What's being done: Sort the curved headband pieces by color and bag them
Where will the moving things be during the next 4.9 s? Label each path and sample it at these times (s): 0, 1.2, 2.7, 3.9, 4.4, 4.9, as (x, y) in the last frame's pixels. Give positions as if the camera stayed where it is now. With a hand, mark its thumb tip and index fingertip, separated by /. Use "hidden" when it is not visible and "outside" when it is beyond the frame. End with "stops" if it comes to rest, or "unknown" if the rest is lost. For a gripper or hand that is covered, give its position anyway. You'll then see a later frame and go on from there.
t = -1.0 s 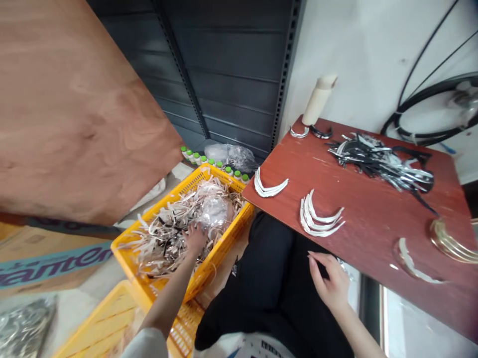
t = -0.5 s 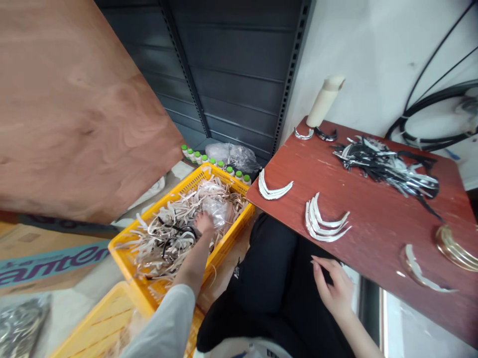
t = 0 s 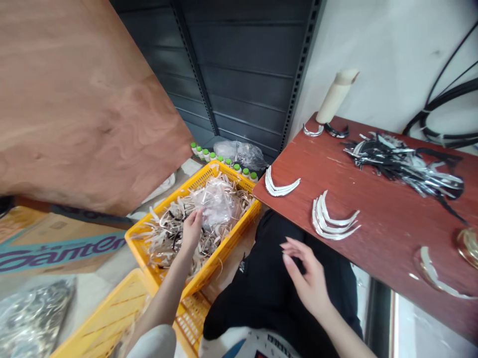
clear plastic zip bag: (215, 205) (271, 238) (272, 235) (271, 230) (271, 232) (278, 232)
bunch of white curved headband pieces: (330, 225) (330, 225) (330, 225) (322, 217) (323, 225) (291, 250)
left hand: (201, 210)/(206, 213) (269, 258)/(273, 258) (281, 264)/(282, 248) (280, 257)/(280, 245) (280, 256)/(280, 246) (278, 261)/(279, 241)
right hand: (287, 257)/(288, 240) (266, 260)/(273, 270) (320, 240)/(330, 221) (323, 230)/(323, 230) (320, 240)/(320, 235) (292, 270)/(293, 268)

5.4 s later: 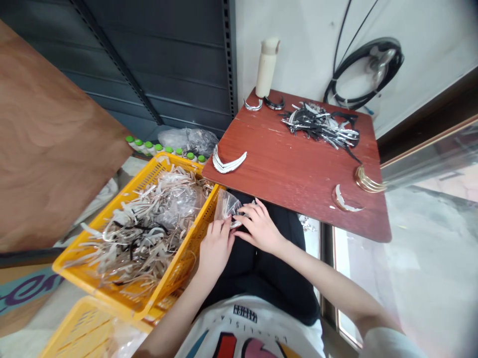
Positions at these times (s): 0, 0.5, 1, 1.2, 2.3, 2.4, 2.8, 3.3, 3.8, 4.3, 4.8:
clear plastic zip bag: (228, 208) (226, 210) (219, 218) (219, 216) (183, 220) (171, 219) (155, 222) (146, 238) (115, 274) outside outside
bunch of white curved headband pieces: (236, 218) (227, 223) (215, 229) (216, 229) (180, 231) (173, 231) (157, 233) (151, 251) (116, 288) hidden hidden
left hand: (231, 232)/(230, 217) (225, 239)/(229, 218) (217, 236)/(219, 213) (223, 239)/(227, 219) (175, 199)/(173, 204) (165, 192)/(161, 197) (143, 201)/(142, 207) (100, 233)/(99, 243) (35, 305)/(39, 308) outside outside
right hand: (236, 232)/(234, 219) (229, 232)/(230, 228) (226, 228)/(224, 219) (220, 215)/(227, 207) (182, 209)/(178, 205) (168, 201)/(170, 202) (141, 204)/(154, 206) (177, 206)/(185, 203) (164, 233)/(175, 230) (188, 236)/(190, 235) (190, 241)/(193, 240)

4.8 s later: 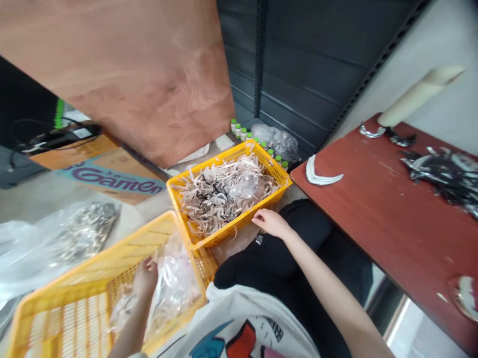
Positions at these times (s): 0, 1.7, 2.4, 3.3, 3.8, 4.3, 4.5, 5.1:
bunch of black and silver curved headband pieces: hidden hidden hidden hidden (445, 184) (464, 193) (456, 201) (411, 250)
left hand: (158, 257)/(159, 254) (264, 186)/(259, 186) unknown
right hand: (254, 220)/(255, 220) (436, 242)/(423, 234) (460, 192)/(451, 188) outside/(475, 190) (446, 190)/(450, 188) (463, 187)/(456, 195) (456, 198)/(441, 204) (426, 261)/(409, 262)

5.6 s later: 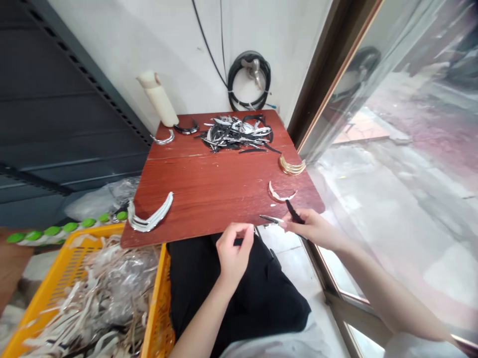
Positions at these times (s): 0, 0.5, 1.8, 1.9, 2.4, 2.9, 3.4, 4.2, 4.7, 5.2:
bunch of black and silver curved headband pieces: (282, 219) (298, 224) (251, 224) (245, 221) (207, 217) (201, 222) (207, 208) (210, 215) (215, 211) (215, 212)
black and silver curved headband piece: hidden hidden hidden hidden hidden hidden (246, 149) (213, 213) hidden hidden
left hand: (251, 229)/(252, 229) (289, 227)/(280, 223) (239, 217)/(240, 218) (231, 217)/(234, 217) (202, 218)/(210, 211) (199, 211)/(208, 213) (207, 195)/(213, 197) (207, 197)/(216, 193) (220, 198)/(223, 202) (217, 200)/(219, 198)
right hand: (280, 224)/(284, 229) (303, 231)/(306, 234) (277, 210)/(262, 210) (260, 216)/(249, 211) (215, 218)/(214, 212) (234, 178)/(236, 176) (256, 151)/(257, 150) (217, 204)/(205, 211) (260, 150)/(262, 150) (253, 148)/(255, 147)

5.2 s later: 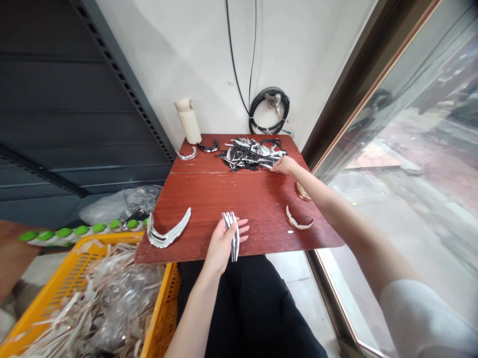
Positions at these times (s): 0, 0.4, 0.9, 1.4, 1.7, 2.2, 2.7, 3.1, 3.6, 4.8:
bunch of black and silver curved headband pieces: (233, 234) (231, 232) (229, 232) (229, 231) (227, 230) (220, 236) (220, 238) (223, 240) (221, 238) (219, 235)
black and silver curved headband piece: (267, 167) (280, 160) (232, 221) hidden hidden hidden hidden hidden hidden hidden
black and silver curved headband piece: hidden (288, 173) (288, 173) (288, 173) (288, 173) (288, 173) (288, 168) (278, 170) (232, 227) hidden
left hand: (237, 221)/(238, 218) (235, 220)/(234, 216) (229, 219)/(228, 217) (228, 219)/(228, 214) (214, 219)/(225, 215) (223, 217)/(224, 221) (222, 217)/(222, 224) (220, 217)/(222, 228) (223, 215)/(228, 217) (225, 218)/(230, 220)
right hand: (271, 170)/(273, 170) (287, 163)/(290, 166) (238, 235)/(244, 238) (236, 238)/(241, 243) (232, 239)/(239, 246) (267, 191)/(270, 193) (288, 173)/(291, 173) (287, 175)/(285, 174) (235, 225)/(237, 227) (302, 167)/(301, 168)

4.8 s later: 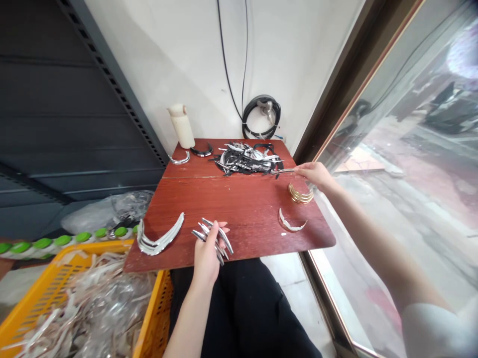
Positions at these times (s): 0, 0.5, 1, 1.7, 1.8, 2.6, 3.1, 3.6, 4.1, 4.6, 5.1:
bunch of black and silver curved headband pieces: (213, 240) (213, 238) (207, 240) (199, 243) (201, 244) (204, 243) (206, 244) (211, 239) (212, 239) (212, 237) (217, 232)
black and silver curved headband piece: (286, 170) (224, 214) (213, 225) hidden hidden hidden hidden hidden hidden hidden hidden
black and silver curved headband piece: hidden (256, 180) (256, 180) (256, 180) (256, 180) (257, 178) (211, 228) hidden hidden hidden hidden
black and silver curved headband piece: hidden hidden hidden hidden hidden hidden hidden (242, 167) (243, 168) (239, 176) (224, 228)
left hand: (218, 222)/(224, 224) (216, 222)/(220, 220) (210, 223)/(217, 219) (191, 226)/(209, 224) (202, 225)/(208, 237) (206, 225)/(207, 240) (210, 224)/(215, 226) (214, 225)/(221, 229) stops
right hand: (293, 170)/(292, 171) (243, 218)/(243, 219) (226, 240)/(232, 241) (212, 259)/(213, 255) (213, 259)/(213, 257) (264, 176)/(261, 177) (214, 241)/(209, 236) (243, 168)/(244, 169) (245, 170)/(245, 172) (245, 183)/(247, 181) (233, 232)/(239, 236)

